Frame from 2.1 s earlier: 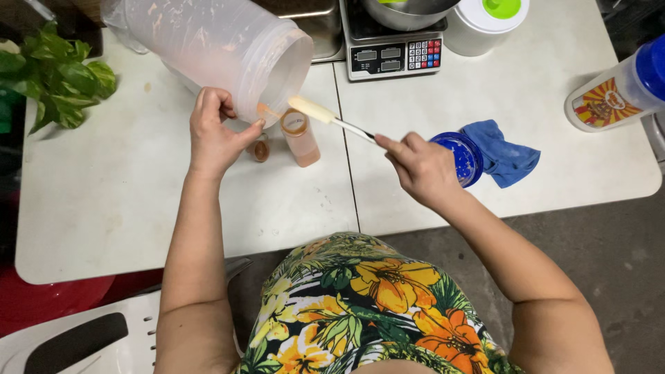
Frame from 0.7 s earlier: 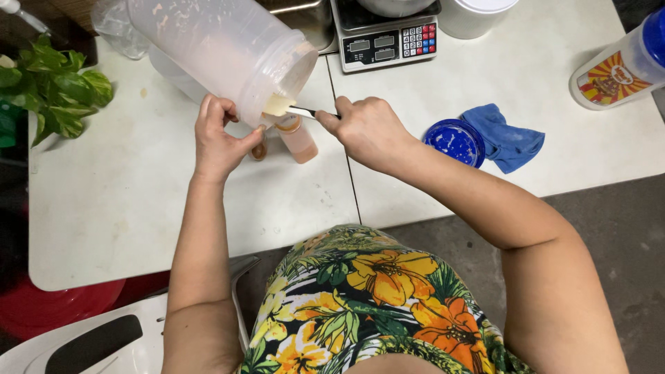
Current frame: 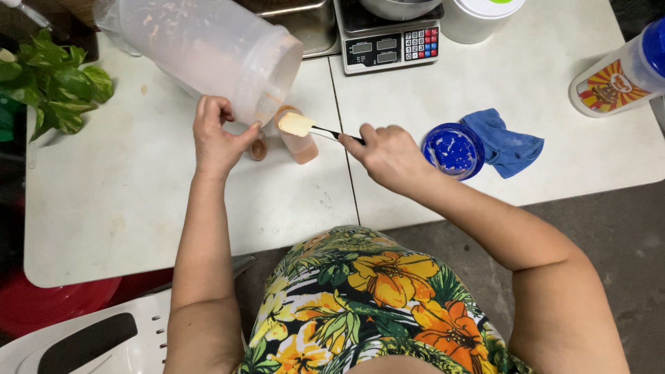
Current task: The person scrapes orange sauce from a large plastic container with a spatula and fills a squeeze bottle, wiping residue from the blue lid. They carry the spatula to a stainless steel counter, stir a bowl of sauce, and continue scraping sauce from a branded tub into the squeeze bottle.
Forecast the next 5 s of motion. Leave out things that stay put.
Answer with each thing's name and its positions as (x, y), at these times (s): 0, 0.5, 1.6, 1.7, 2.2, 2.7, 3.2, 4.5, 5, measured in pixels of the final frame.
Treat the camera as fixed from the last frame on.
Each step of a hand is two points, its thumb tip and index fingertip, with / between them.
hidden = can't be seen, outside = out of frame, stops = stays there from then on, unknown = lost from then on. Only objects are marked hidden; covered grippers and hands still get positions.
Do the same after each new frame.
large clear plastic container: (211, 50) (200, 59) (285, 77) (290, 76) (277, 79) (274, 81) (274, 72) (306, 86) (290, 84)
cream spatula with black and white handle: (320, 131) (343, 147) (404, 149) (415, 151) (403, 146) (403, 162) (403, 112) (372, 117) (348, 155)
left hand: (257, 125)/(230, 111) (252, 129)/(221, 117) (328, 141)/(301, 133) (331, 138)/(304, 129) (321, 142)/(292, 135) (317, 143)/(288, 136) (314, 139)/(284, 129) (335, 158)/(308, 146) (323, 153)/(292, 142)
right hand: (369, 152)/(343, 134) (397, 173)/(370, 157) (448, 179)/(429, 164) (462, 179)/(442, 165) (438, 174)/(426, 161) (445, 185)/(429, 173) (444, 150)/(441, 133) (399, 144)/(393, 130) (390, 172)/(379, 168)

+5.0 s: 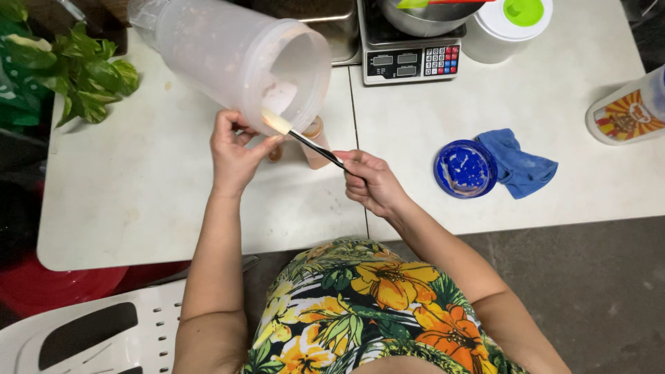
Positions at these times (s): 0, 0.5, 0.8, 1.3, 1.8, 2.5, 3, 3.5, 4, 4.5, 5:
large clear plastic container: (246, 60) (215, 102) (212, 104) (213, 96) (224, 71) outside outside (270, 7) (198, 86) (165, 157) (174, 149)
cream spatula with black and white handle: (304, 140) (351, 121) (346, 124) (360, 129) (379, 104) outside (317, 41) (323, 70) (326, 115) (334, 142) (342, 144)
left hand: (279, 136)/(247, 121) (255, 151)/(221, 145) (254, 153)/(221, 147) (253, 148)/(219, 142) (259, 137)/(224, 126) (296, 113)/(238, 88) (327, 118)/(280, 85) (321, 114)/(270, 97) (248, 149)/(208, 145) (215, 196)/(177, 202) (224, 193)/(185, 199)
right hand: (347, 161)/(336, 157) (378, 145)/(375, 136) (376, 141)/(373, 129) (405, 144)/(392, 137) (421, 136)/(420, 123) (347, 22)/outside (327, 62)/(336, 53) (358, 86)/(339, 81) (374, 152)/(368, 145) (370, 163)/(374, 155) (378, 154)/(382, 153)

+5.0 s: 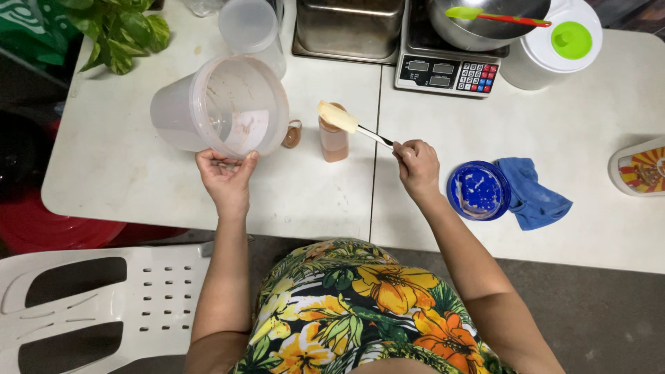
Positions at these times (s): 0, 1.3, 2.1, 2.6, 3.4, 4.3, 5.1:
large clear plastic container: (220, 107) (241, 83) (272, 32) outside outside outside (238, 80)
cream spatula with black and white handle: (363, 131) (381, 121) (406, 70) outside (397, 4) (415, 53) (396, 106)
left hand: (254, 153)/(221, 152) (268, 140)/(235, 136) (293, 118)/(251, 101) (358, 88)/(310, 64) (407, 96)/(383, 66) (342, 96)/(299, 76) (275, 137)/(242, 137)
right hand: (391, 146)/(395, 145) (406, 153)/(405, 140) (454, 117)/(460, 99) outside (409, 42)/(403, 41) (470, 116)/(453, 104) (427, 121)/(428, 117)

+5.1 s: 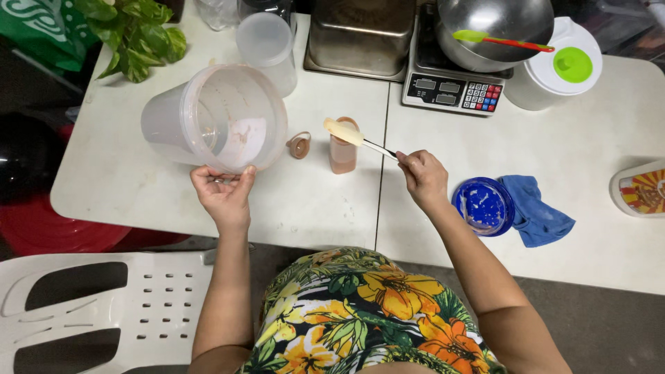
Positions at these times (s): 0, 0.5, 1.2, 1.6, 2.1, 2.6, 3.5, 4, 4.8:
large clear plastic container: (215, 118) (216, 118) (245, 82) (253, 33) (264, 17) (305, 44) (296, 40) (219, 105) (241, 169)
cream spatula with black and white handle: (368, 143) (385, 154) (371, 120) (363, 76) (381, 36) (330, 125) (374, 123) (381, 145) (365, 159)
left hand: (250, 170)/(218, 171) (247, 171)/(215, 170) (290, 172)/(255, 160) (303, 156)/(261, 135) (312, 153)/(268, 126) (333, 156)/(297, 138) (336, 161)/(295, 144) (248, 169)/(211, 162) (226, 197)/(210, 198)
right hand: (397, 159)/(398, 156) (428, 171)/(417, 166) (416, 158)/(407, 142) (406, 135)/(384, 93) (411, 90)/(395, 36) (357, 155)/(354, 130) (419, 179)/(395, 160) (408, 193)/(404, 175) (410, 184)/(392, 171)

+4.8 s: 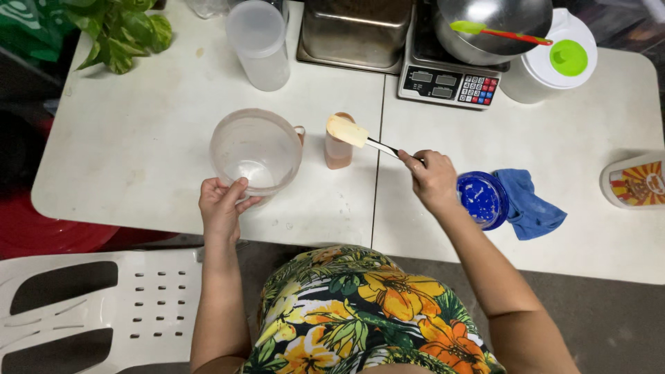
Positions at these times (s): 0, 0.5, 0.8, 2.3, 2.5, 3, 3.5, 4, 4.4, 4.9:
large clear plastic container: (257, 153) (271, 170) (265, 163) (277, 82) (299, 71) (276, 62) (284, 71) (285, 71) (294, 66) (285, 54)
cream spatula with black and white handle: (372, 142) (412, 148) (409, 152) (366, 66) (357, 61) (343, 42) (314, 57) (338, 41) (353, 46) (371, 51)
left hand: (243, 179)/(228, 181) (244, 180)/(242, 177) (225, 172)/(229, 176) (308, 154)/(271, 136) (322, 150)/(282, 127) (302, 154)/(253, 132) (297, 164)/(242, 115) (301, 168)/(241, 98) (307, 171)/(249, 99) (310, 162)/(255, 106)
right hand: (413, 165)/(398, 153) (449, 176)/(442, 164) (436, 184)/(435, 171) (409, 106)/(387, 76) (392, 106)/(376, 66) (379, 94)/(375, 69) (347, 104)/(349, 66) (356, 96)/(374, 36) (344, 103)/(358, 65) (388, 101)/(394, 54)

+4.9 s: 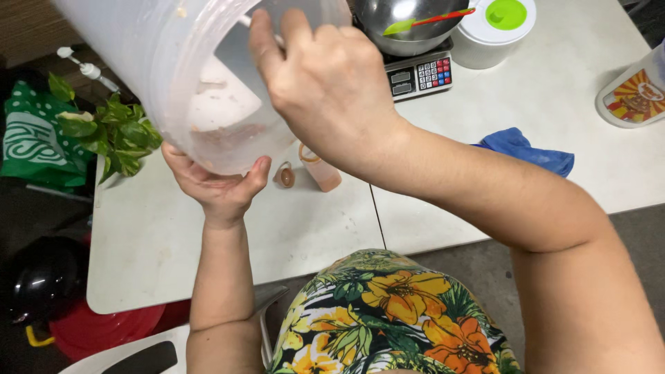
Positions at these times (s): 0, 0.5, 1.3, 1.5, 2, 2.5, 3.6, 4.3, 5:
large clear plastic container: (197, 68) (262, 54) (259, 55) (256, 57) (255, 70) (257, 72) (232, 204) (239, 207) (240, 210)
cream spatula with black and white handle: (247, 21) (252, 55) (282, 81) (277, 110) (266, 99) (241, 97) (351, 148) (348, 163) (371, 140)
left hand: (265, 163)/(192, 126) (311, 151)/(267, 143) (311, 150)/(259, 141) (308, 151)/(265, 139) (319, 172)/(272, 158) (327, 177)/(280, 164) (215, 217)/(217, 223) (229, 225)/(231, 232) (234, 230)/(234, 235)
right hand: (292, 65)/(272, 15) (300, 92)/(296, 76) (346, 121)/(334, 103) (341, 143)/(324, 137) (364, 137)/(358, 145) (349, 148)/(356, 162) (388, 166)/(377, 152) (385, 167)/(365, 160) (402, 156)/(393, 144)

